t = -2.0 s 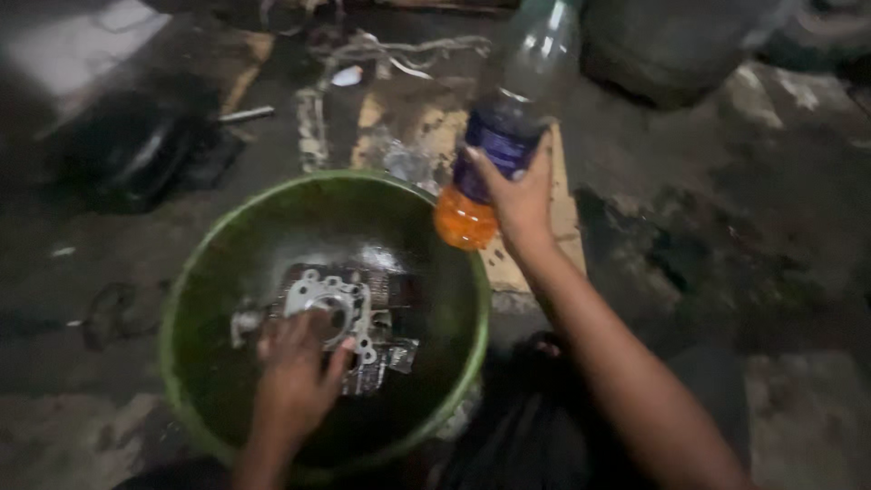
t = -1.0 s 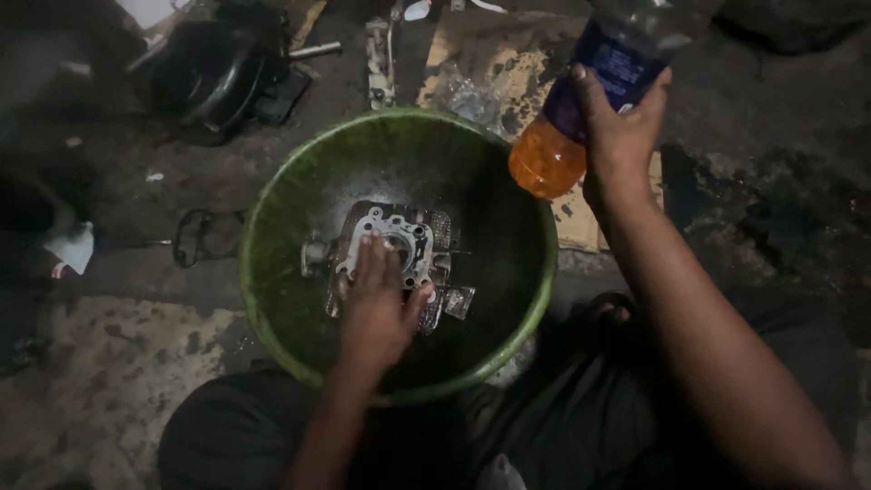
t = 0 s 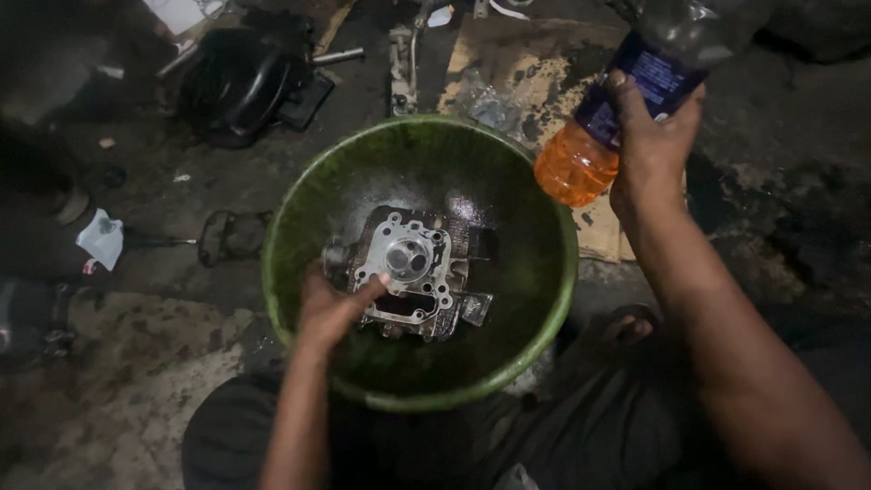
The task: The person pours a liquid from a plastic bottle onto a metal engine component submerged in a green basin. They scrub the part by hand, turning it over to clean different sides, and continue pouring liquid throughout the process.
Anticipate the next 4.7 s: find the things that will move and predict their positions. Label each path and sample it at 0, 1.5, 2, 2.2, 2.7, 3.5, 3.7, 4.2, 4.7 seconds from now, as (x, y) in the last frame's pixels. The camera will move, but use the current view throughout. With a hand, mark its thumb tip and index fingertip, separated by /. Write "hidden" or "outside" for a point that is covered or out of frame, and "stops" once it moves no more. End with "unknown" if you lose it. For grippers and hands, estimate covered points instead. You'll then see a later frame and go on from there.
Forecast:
clear plastic bottle with purple label: (642, 84) (692, 75) (723, 55) (718, 70) (719, 66) (608, 82) (535, 167) (543, 171) (570, 174)
metal engine cylinder head: (404, 269) (375, 200) (336, 186) (374, 205) (369, 222) (372, 245) (365, 272) (351, 272) (352, 272)
left hand: (382, 274)/(331, 252) (371, 241)/(332, 183) (342, 245)/(275, 190) (357, 204)/(307, 168) (367, 253)/(330, 209) (355, 270)/(315, 216) (333, 308)/(309, 255) (324, 315)/(315, 263) (321, 315)/(311, 266)
right hand: (618, 83)/(658, 68) (660, 78)/(708, 60) (699, 56)/(747, 43) (693, 55)/(745, 37) (678, 76)/(723, 62) (567, 144)/(628, 60) (543, 217)/(544, 126) (545, 218)/(497, 166) (557, 237)/(517, 172)

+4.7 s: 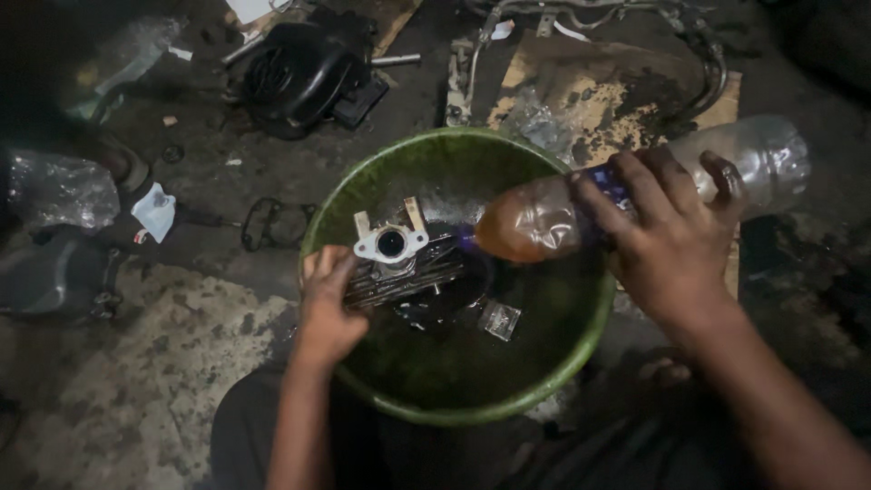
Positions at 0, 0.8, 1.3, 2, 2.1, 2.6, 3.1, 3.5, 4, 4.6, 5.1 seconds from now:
clear plastic bottle with purple label: (637, 193) (683, 148) (703, 139) (578, 192) (586, 202) (602, 202) (623, 187) (639, 192) (637, 195) (637, 199) (642, 194)
metal engine cylinder head: (400, 267) (399, 265) (375, 260) (397, 253) (398, 251) (395, 248) (401, 254) (397, 256) (400, 251) (403, 250) (407, 242)
left hand: (365, 304)/(362, 256) (409, 274)/(381, 223) (395, 240)/(406, 208) (419, 246)/(426, 232) (424, 246)/(430, 243) (428, 242)/(428, 237) (421, 257)/(427, 248) (412, 250)/(426, 240) (405, 263)/(430, 239) (428, 256)/(434, 250) (440, 252)/(438, 237)
right hand: (613, 255)/(582, 186) (654, 197)/(698, 132) (661, 190)/(712, 126) (588, 248)/(596, 156) (589, 250)/(581, 166) (596, 229)/(561, 178) (600, 241)/(573, 179) (600, 241)/(598, 182) (607, 243)/(589, 186) (593, 244)/(593, 191) (608, 232)/(597, 180)

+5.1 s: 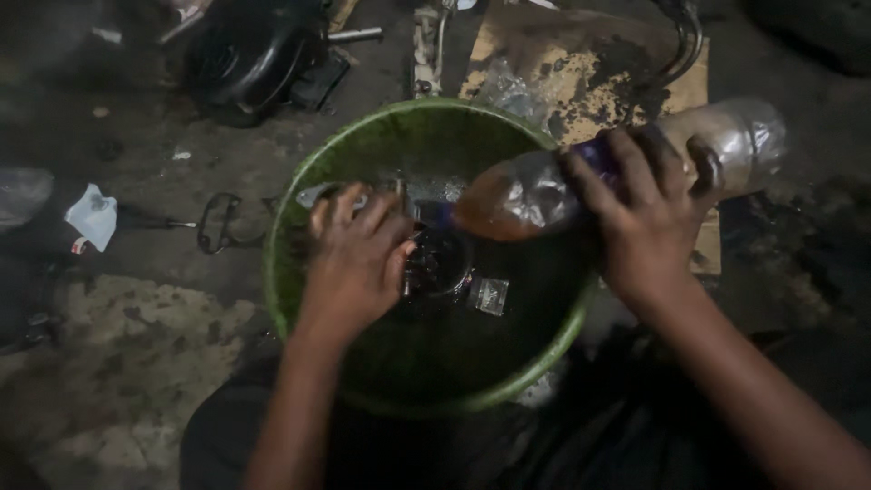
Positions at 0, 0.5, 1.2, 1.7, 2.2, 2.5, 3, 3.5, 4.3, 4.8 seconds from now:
clear plastic bottle with purple label: (615, 171) (611, 175) (593, 179) (650, 129) (655, 134) (670, 132) (655, 133) (644, 142) (653, 139) (670, 140)
metal engine cylinder head: (370, 240) (354, 242) (378, 231) (364, 243) (374, 275) (358, 274) (359, 269) (406, 266) (410, 267) (412, 254)
left hand: (407, 247)/(404, 231) (391, 246)/(386, 236) (408, 212)/(416, 196) (389, 245)/(385, 230) (354, 276)/(348, 274) (324, 281)/(282, 264) (294, 266)/(291, 248) (338, 248)/(348, 225) (365, 235)/(359, 214) (441, 294)/(412, 237)
right hand: (582, 213)/(569, 159) (595, 221)/(588, 150) (586, 205)/(584, 137) (615, 191)/(667, 128) (602, 190)/(671, 121) (618, 188)/(688, 116) (600, 196)/(669, 124) (592, 199)/(656, 129) (613, 205)/(666, 130) (619, 190)/(690, 118)

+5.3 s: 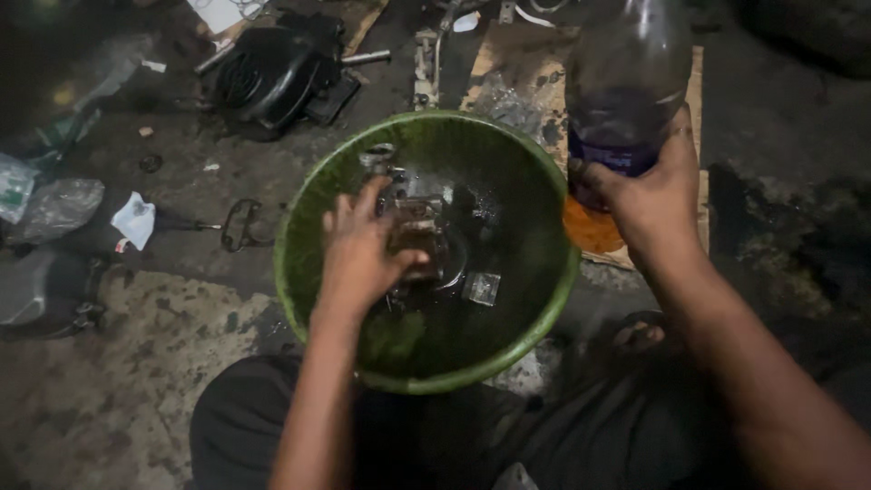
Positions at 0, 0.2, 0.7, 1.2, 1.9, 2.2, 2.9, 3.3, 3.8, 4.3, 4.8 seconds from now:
clear plastic bottle with purple label: (622, 120) (614, 126) (609, 163) (623, 162) (625, 162) (628, 164) (609, 174) (605, 178) (574, 158) (626, 134) (619, 135)
metal engine cylinder head: (403, 234) (411, 239) (405, 241) (405, 236) (403, 235) (404, 233) (408, 236) (406, 236) (403, 239) (415, 247) (427, 252)
left hand: (421, 263)/(407, 217) (428, 259)/(411, 221) (419, 256)/(414, 224) (425, 257)/(416, 218) (424, 239)/(410, 217) (401, 231)/(411, 219) (388, 250)/(415, 202) (394, 246)/(383, 194) (386, 259)/(355, 247) (393, 283)/(392, 261) (400, 287)/(382, 254)
right hand: (580, 170)/(635, 108) (571, 175)/(628, 107) (579, 224)/(558, 153) (578, 219)/(555, 165) (574, 218)/(569, 152) (577, 227)/(570, 160) (576, 228)/(552, 167) (567, 237)/(551, 173) (572, 222)/(599, 146) (601, 189)/(641, 116) (586, 197)/(632, 120)

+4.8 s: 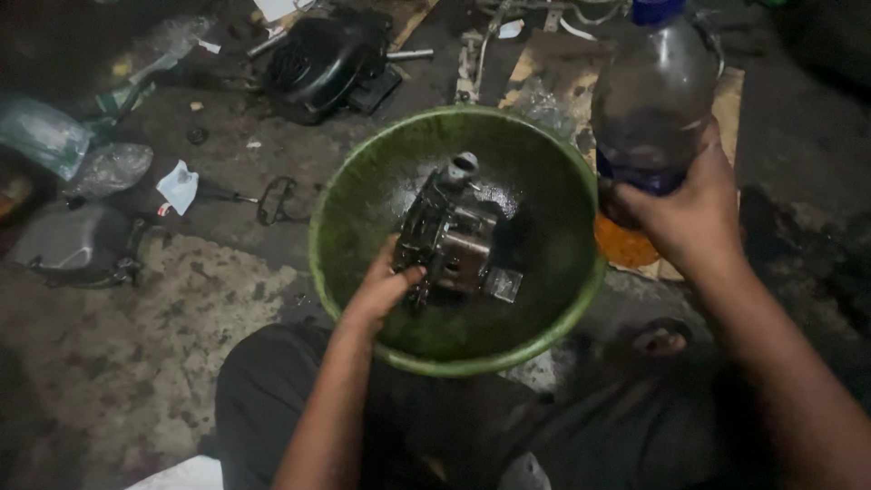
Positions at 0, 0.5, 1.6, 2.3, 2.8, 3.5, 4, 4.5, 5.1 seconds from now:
clear plastic bottle with purple label: (651, 133) (642, 136) (624, 147) (598, 156) (601, 155) (560, 246) (558, 334) (570, 316) (569, 319)
metal engine cylinder head: (449, 238) (425, 223) (431, 231) (443, 214) (447, 222) (421, 212) stops
left hand: (420, 268)/(405, 236) (404, 232)/(398, 240) (380, 221)/(377, 186) (396, 196)/(396, 198) (403, 222)/(391, 184) (370, 201)/(373, 189) (369, 202)/(382, 193) stops
right hand: (612, 191)/(665, 120) (608, 190)/(649, 125) (592, 205)/(635, 137) (564, 215)/(602, 149) (575, 221)/(613, 156) (568, 294)/(582, 239) (530, 342)/(515, 268) (579, 325)/(537, 252) (550, 335)/(533, 258)

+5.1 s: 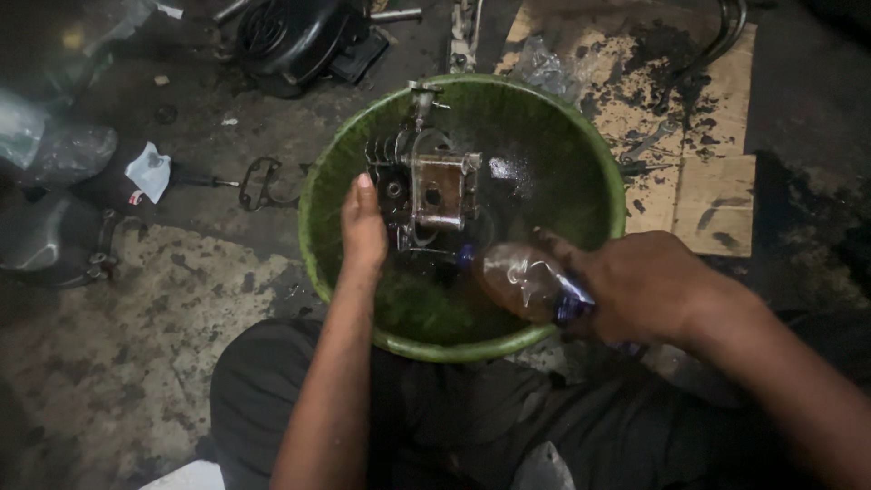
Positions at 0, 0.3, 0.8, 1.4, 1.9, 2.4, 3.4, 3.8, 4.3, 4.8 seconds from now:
clear plastic bottle with purple label: (599, 306) (598, 305) (598, 304) (593, 291) (652, 207) (661, 170) (630, 169) (619, 167) (638, 133) (639, 121)
metal engine cylinder head: (425, 188) (425, 190) (425, 189) (421, 199) (416, 187) (361, 205) (397, 177) (430, 204) (464, 211) (464, 205)
green plastic basin: (463, 218) (463, 218) (463, 218) (463, 218) (463, 218) (446, 177) (462, 218) stops
left hand: (361, 179)/(381, 172) (362, 180)/(377, 173) (362, 179)/(382, 173) (365, 188)/(361, 192) (417, 210)/(352, 199) (377, 241)/(378, 235) (406, 224)/(386, 211) (412, 230)/(395, 220) (445, 236)/(401, 192) (435, 216)/(393, 191)
right hand: (580, 325)/(555, 239) (566, 334)/(545, 238) (570, 320)/(550, 237) (570, 309)/(542, 215) (636, 226)/(654, 110) (652, 194)/(688, 102) (618, 203)/(649, 99) (602, 198)/(643, 112) (610, 166)/(670, 88) (610, 159)/(681, 84)

